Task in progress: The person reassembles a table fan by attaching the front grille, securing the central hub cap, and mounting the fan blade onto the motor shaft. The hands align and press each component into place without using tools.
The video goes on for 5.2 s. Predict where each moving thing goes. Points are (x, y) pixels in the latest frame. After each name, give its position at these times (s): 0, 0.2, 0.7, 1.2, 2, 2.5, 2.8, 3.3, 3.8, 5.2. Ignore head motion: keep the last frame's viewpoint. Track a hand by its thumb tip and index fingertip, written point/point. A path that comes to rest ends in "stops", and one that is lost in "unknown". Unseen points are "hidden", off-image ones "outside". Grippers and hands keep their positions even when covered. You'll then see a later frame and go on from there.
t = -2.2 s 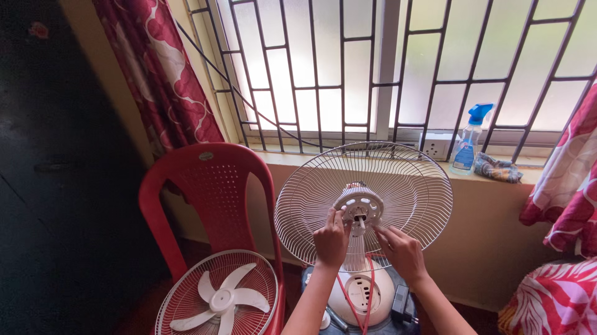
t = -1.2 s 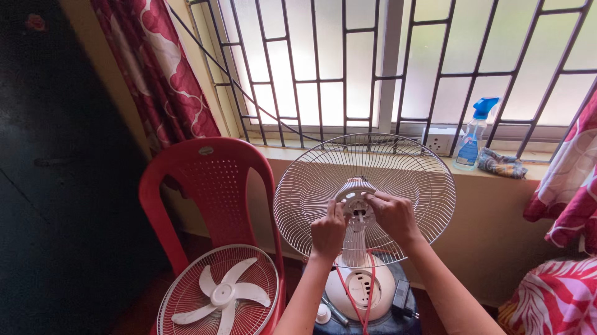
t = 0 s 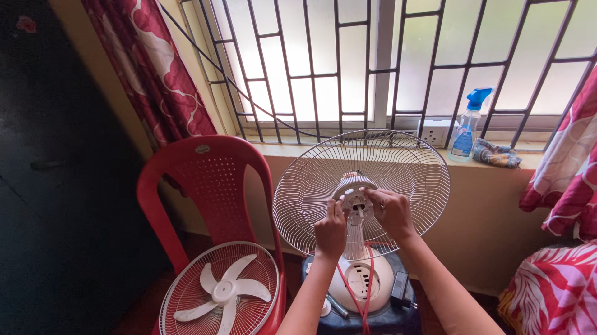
white plastic lock nut ring: hidden hidden hidden hidden hidden hidden hidden (362, 260) (381, 228) (364, 218)
right hand: (368, 196)/(363, 190) (367, 197)/(364, 192) (368, 197)/(366, 190) (367, 197)/(366, 189) (344, 280)/(348, 279) (308, 262)/(308, 253) (303, 264)/(304, 252) (356, 272)/(360, 253) (373, 239)/(385, 217) (358, 227)/(367, 207)

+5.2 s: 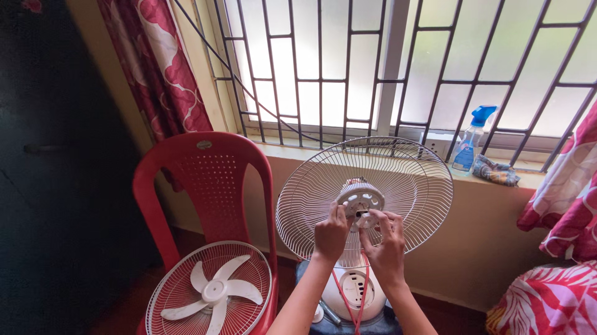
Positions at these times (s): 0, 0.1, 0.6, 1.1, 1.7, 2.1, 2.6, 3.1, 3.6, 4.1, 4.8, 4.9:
right hand: (360, 230)/(372, 211) (362, 231)/(373, 213) (368, 234)/(372, 208) (372, 229)/(372, 203) (363, 231)/(373, 214) (357, 221)/(368, 204) (352, 217)/(367, 204) (349, 218)/(371, 203) (352, 212)/(369, 203) (354, 223)/(375, 206) (353, 216)/(366, 206) (353, 211)/(369, 208)

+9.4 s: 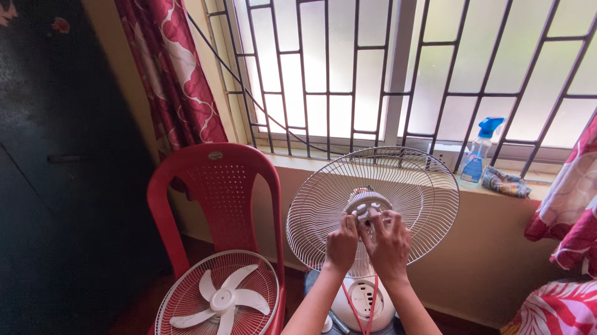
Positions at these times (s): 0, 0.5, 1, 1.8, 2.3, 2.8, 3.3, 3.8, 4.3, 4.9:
right hand: (360, 228)/(373, 210) (358, 227)/(364, 212) (360, 230)/(363, 216) (360, 222)/(372, 212) (363, 229)/(379, 213) (360, 229)/(378, 209) (360, 231)/(366, 211) (363, 231)/(361, 214) (365, 229)/(363, 215) (360, 226)/(369, 212)

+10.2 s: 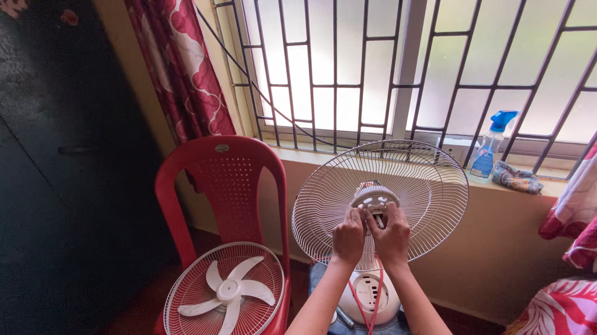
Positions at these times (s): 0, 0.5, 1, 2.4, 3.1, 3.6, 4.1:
left hand: (362, 217)/(357, 210) (361, 217)/(356, 212) (360, 219)/(355, 211) (359, 217)/(356, 210) (360, 217)/(357, 211) (359, 220)/(357, 210) (350, 218)/(346, 213)
right hand: (365, 210)/(383, 208) (365, 218)/(380, 209) (368, 223)/(368, 210) (364, 214)/(388, 206) stops

